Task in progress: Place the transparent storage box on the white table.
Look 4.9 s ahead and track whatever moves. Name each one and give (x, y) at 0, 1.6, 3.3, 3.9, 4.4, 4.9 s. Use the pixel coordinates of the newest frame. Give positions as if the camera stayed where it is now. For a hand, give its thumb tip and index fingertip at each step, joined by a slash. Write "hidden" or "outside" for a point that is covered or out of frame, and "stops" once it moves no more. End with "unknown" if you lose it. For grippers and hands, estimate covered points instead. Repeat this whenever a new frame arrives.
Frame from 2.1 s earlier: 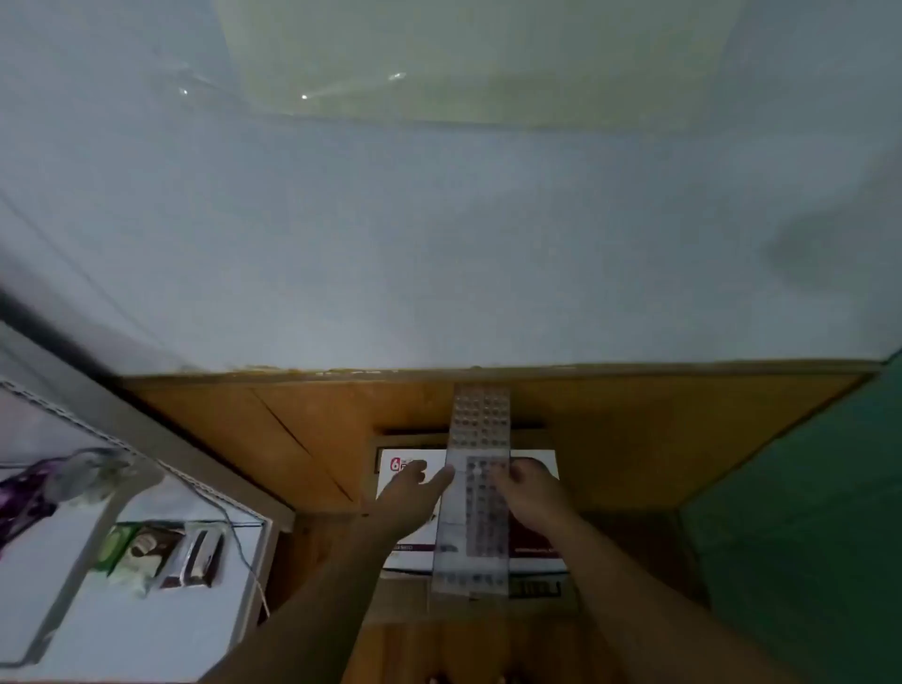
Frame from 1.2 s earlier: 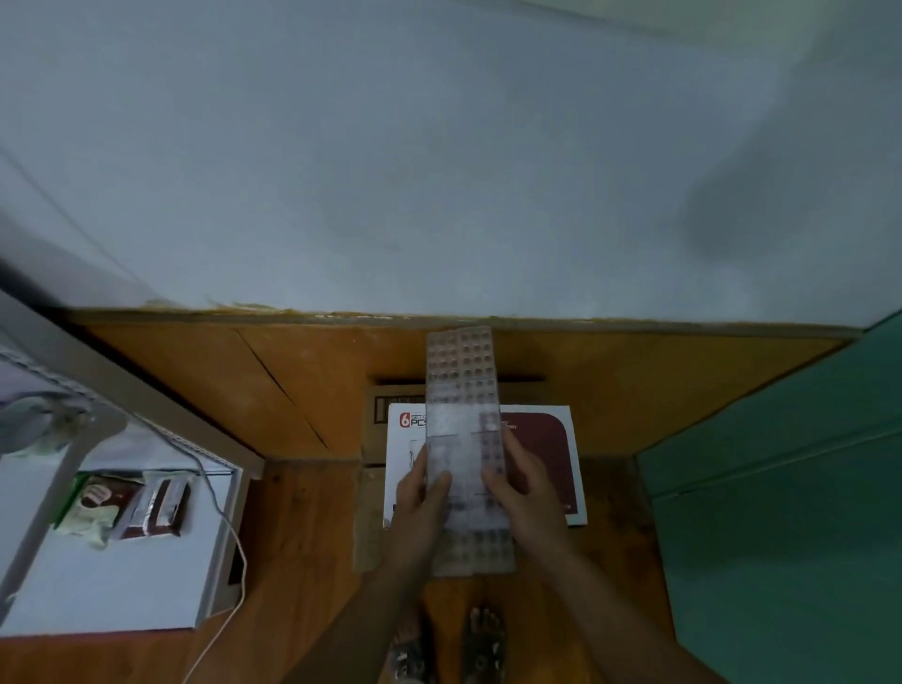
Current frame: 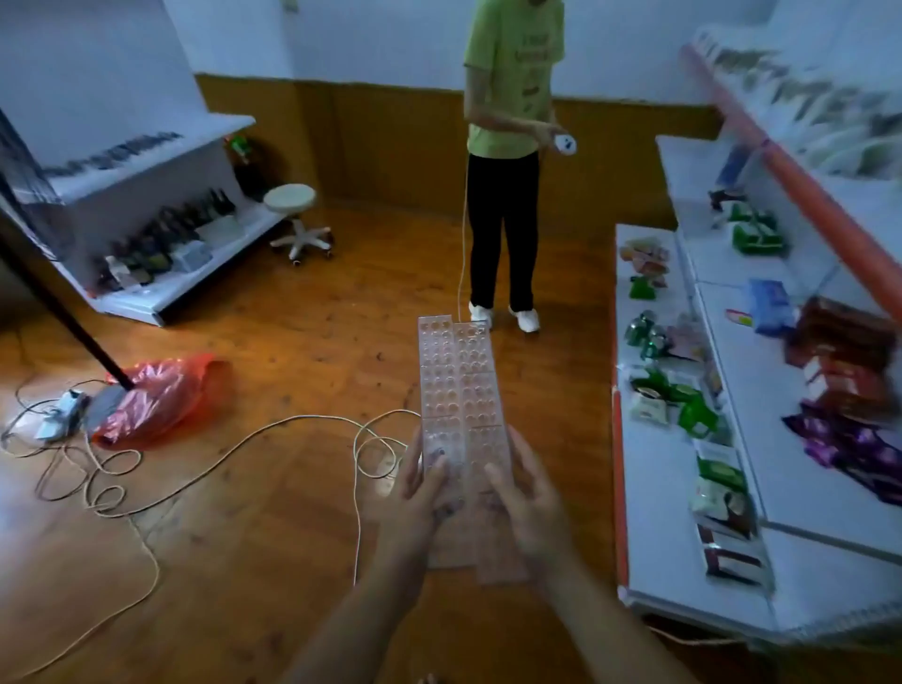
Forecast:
transparent storage box: (467, 448) hidden (239, 141) (228, 140) (219, 148) (215, 156)

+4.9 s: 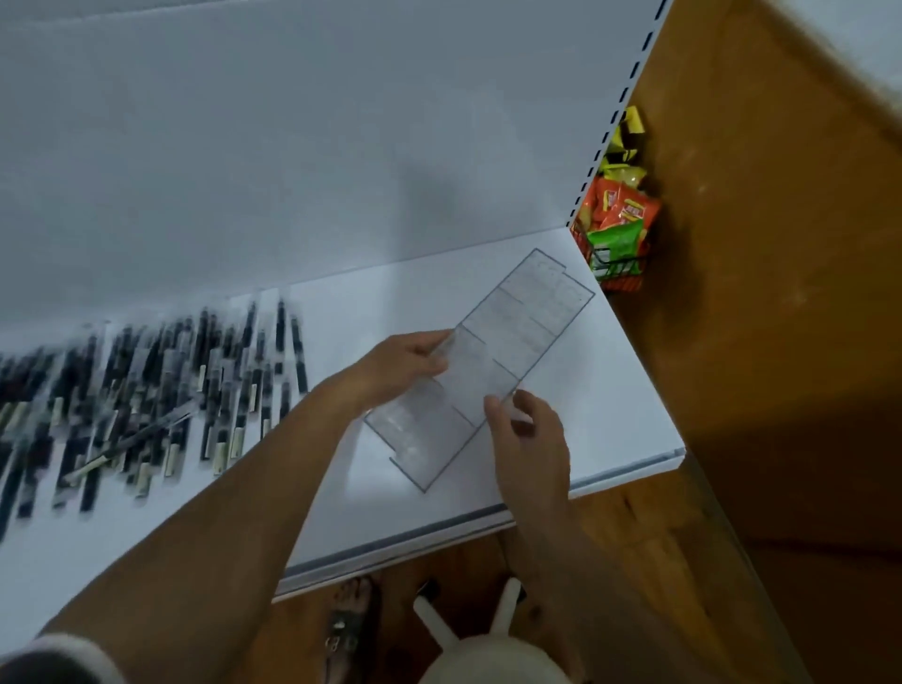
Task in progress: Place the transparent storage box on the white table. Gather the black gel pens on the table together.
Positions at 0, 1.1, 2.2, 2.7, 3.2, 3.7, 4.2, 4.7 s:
transparent storage box: (479, 367) (477, 332) (489, 332) stops
pile of black gel pens: (148, 402) (148, 402) (148, 402) (148, 402) (148, 402) (145, 399) (154, 410) (176, 405)
left hand: (446, 366)/(453, 331) (358, 319)/(334, 300) (99, 470)/(113, 463) outside outside outside outside outside
right hand: (490, 395)/(514, 383) (582, 292)/(587, 290) (189, 436)/(257, 397) outside outside outside outside outside

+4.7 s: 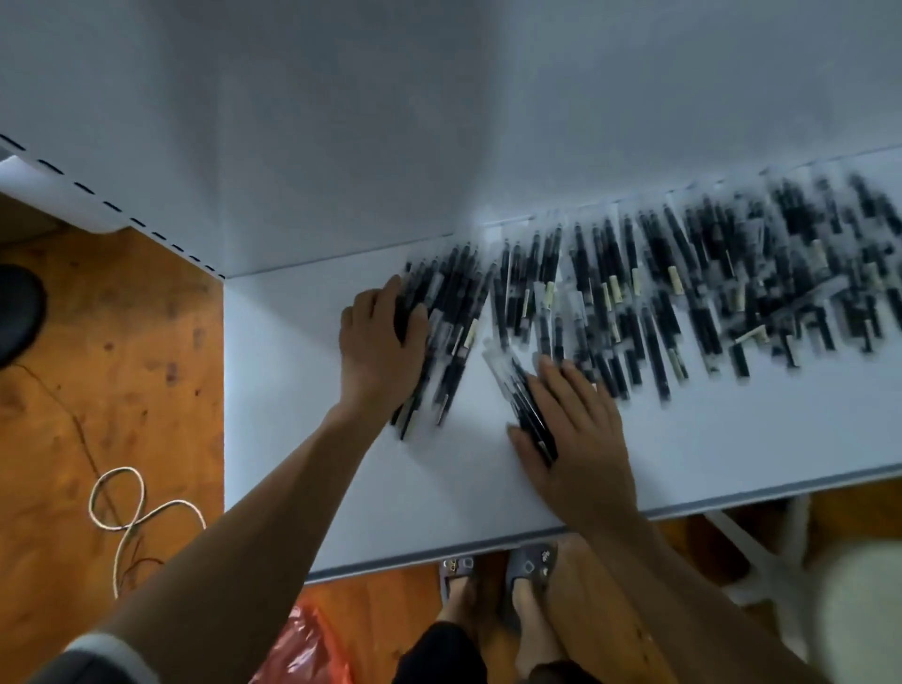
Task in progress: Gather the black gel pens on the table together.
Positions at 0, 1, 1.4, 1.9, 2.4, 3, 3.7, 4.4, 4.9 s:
pile of black gel pens: (634, 296) (665, 300) (671, 297) (634, 300) (631, 303) (641, 304) (711, 286) (722, 285) (701, 279)
left hand: (415, 306)/(391, 277) (589, 310)/(518, 271) (648, 298)/(581, 255) (671, 287)/(608, 243) (703, 289)/(648, 239) (731, 274)/(664, 229) (854, 248)/(789, 204) (862, 212)/(786, 183) (899, 340)/(829, 238)
right hand: (514, 422)/(535, 373) (623, 341)/(643, 294) (683, 313)/(694, 277) (822, 255)/(861, 231) (837, 256)/(838, 226) (823, 250)/(824, 213) outside outside outside/(892, 203)

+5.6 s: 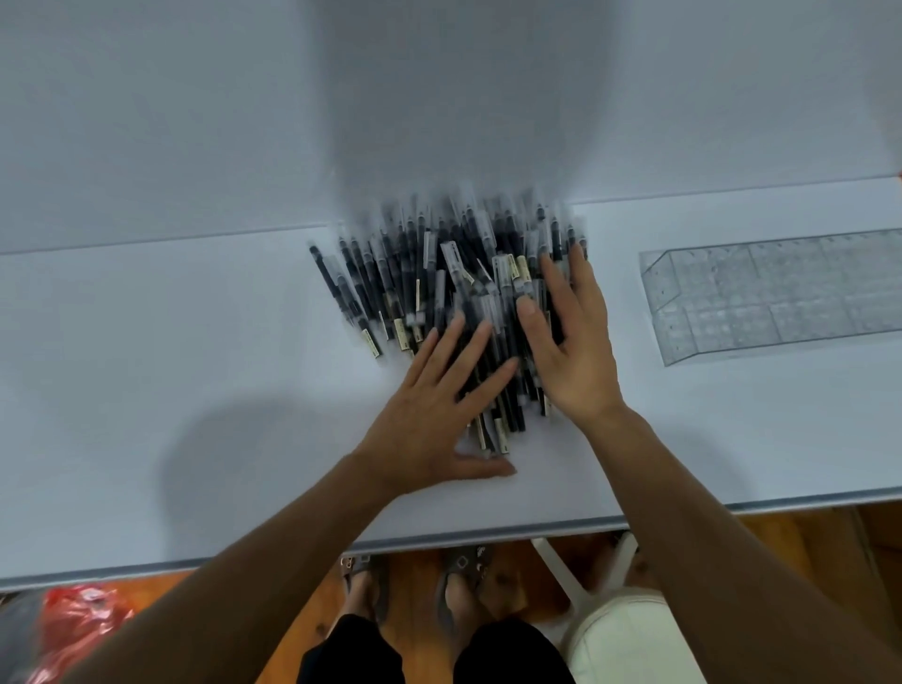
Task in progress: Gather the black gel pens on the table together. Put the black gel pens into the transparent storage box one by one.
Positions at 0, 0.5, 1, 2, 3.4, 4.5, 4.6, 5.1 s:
pile of black gel pens: (458, 303) (457, 299) (469, 307) (472, 304) (530, 302) (521, 308) stops
left hand: (514, 455)/(510, 348) (524, 453)/(499, 336) (437, 286)/(378, 246) (310, 251)/(288, 234) (548, 296)/(493, 234) (424, 300)/(379, 270) (423, 295)/(384, 274) (403, 315)/(398, 313)
right hand: (525, 301)/(545, 257) (527, 307)/(547, 260) (521, 268)/(554, 228) (521, 284)/(548, 238) (578, 277)/(599, 230) (541, 349)/(563, 358) (546, 351)/(562, 366) (550, 348)/(565, 370)

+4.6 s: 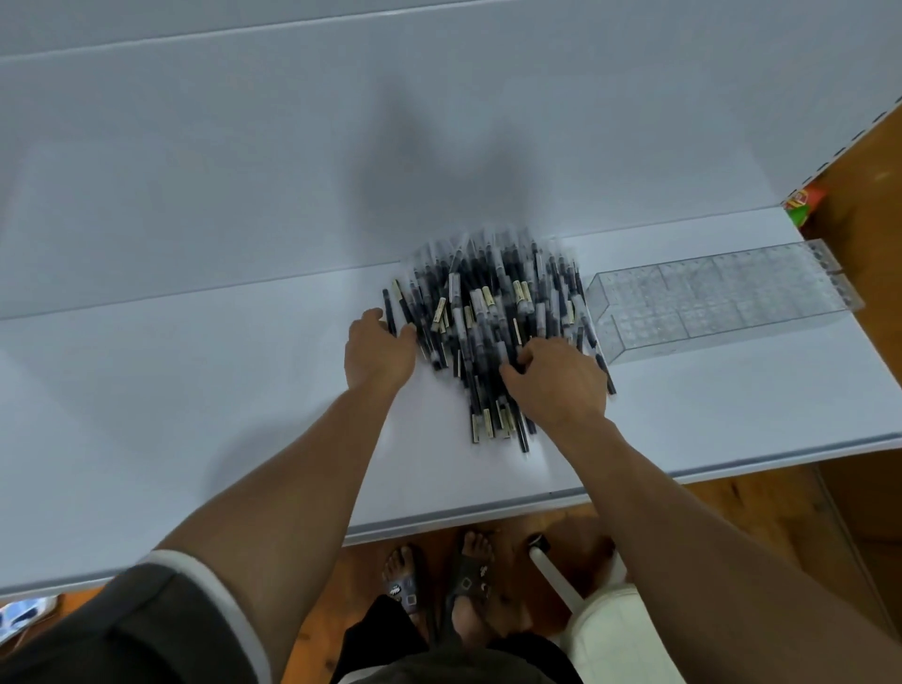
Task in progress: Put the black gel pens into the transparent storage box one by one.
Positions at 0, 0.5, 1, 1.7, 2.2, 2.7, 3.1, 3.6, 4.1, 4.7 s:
black gel pen: hidden hidden hidden hidden (583, 381) (673, 377) (721, 278) (684, 232) (652, 253) (644, 243)
black gel pen: hidden hidden (402, 311) (385, 290) (465, 296) (587, 289) (593, 249) (632, 217) (663, 250) (662, 236)
black gel pen: (389, 312) (399, 313) (371, 320) (369, 307) (420, 316) (546, 312) (559, 276) (615, 250) (631, 276) (626, 261)
left hand: (408, 320)/(377, 306) (393, 337)/(389, 335) (401, 328)/(390, 333) (394, 312)/(393, 322) (451, 327)/(468, 340) (567, 316)/(583, 335) (586, 277)/(594, 304) (620, 245)/(636, 244) (643, 266)/(654, 263) (643, 254)/(652, 249)
right hand: (506, 356)/(520, 368) (508, 353)/(521, 368) (505, 384)/(516, 403) (514, 386)/(523, 403) (575, 386)/(579, 402) (664, 377)/(662, 385) (704, 288)/(711, 288) (680, 238)/(683, 238) (645, 257)/(650, 252) (640, 241)/(645, 236)

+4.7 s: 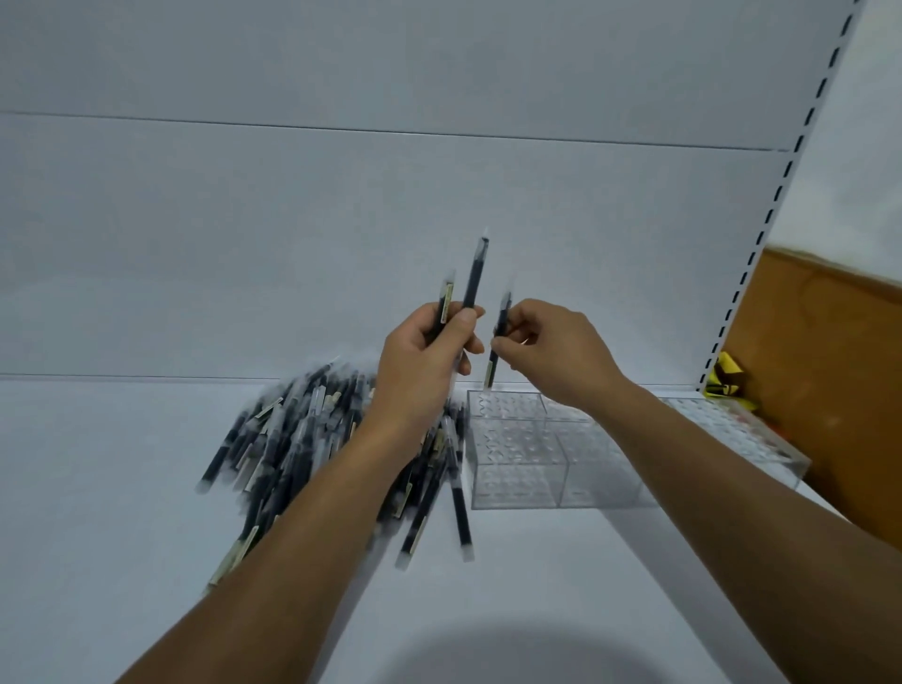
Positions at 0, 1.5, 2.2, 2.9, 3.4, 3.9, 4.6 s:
black gel pen: (498, 338) (485, 381) stops
black gel pen: (474, 282) (476, 309) (537, 303) (516, 342) (505, 382) stops
black gel pen: (443, 310) (437, 342) (401, 318) (414, 338) (419, 348) (466, 334) (551, 344)
left hand: (467, 312)/(480, 313) (478, 332)/(483, 332) (412, 308)/(439, 315) (421, 325)/(448, 326) (413, 311)/(437, 318) (429, 305)/(463, 307) (493, 401)/(481, 374)
right hand: (493, 337)/(499, 334) (517, 348)/(508, 342) (537, 321)/(531, 321) (500, 346)/(510, 348) (519, 352)/(515, 355) (514, 344)/(506, 333) (560, 294)/(560, 303)

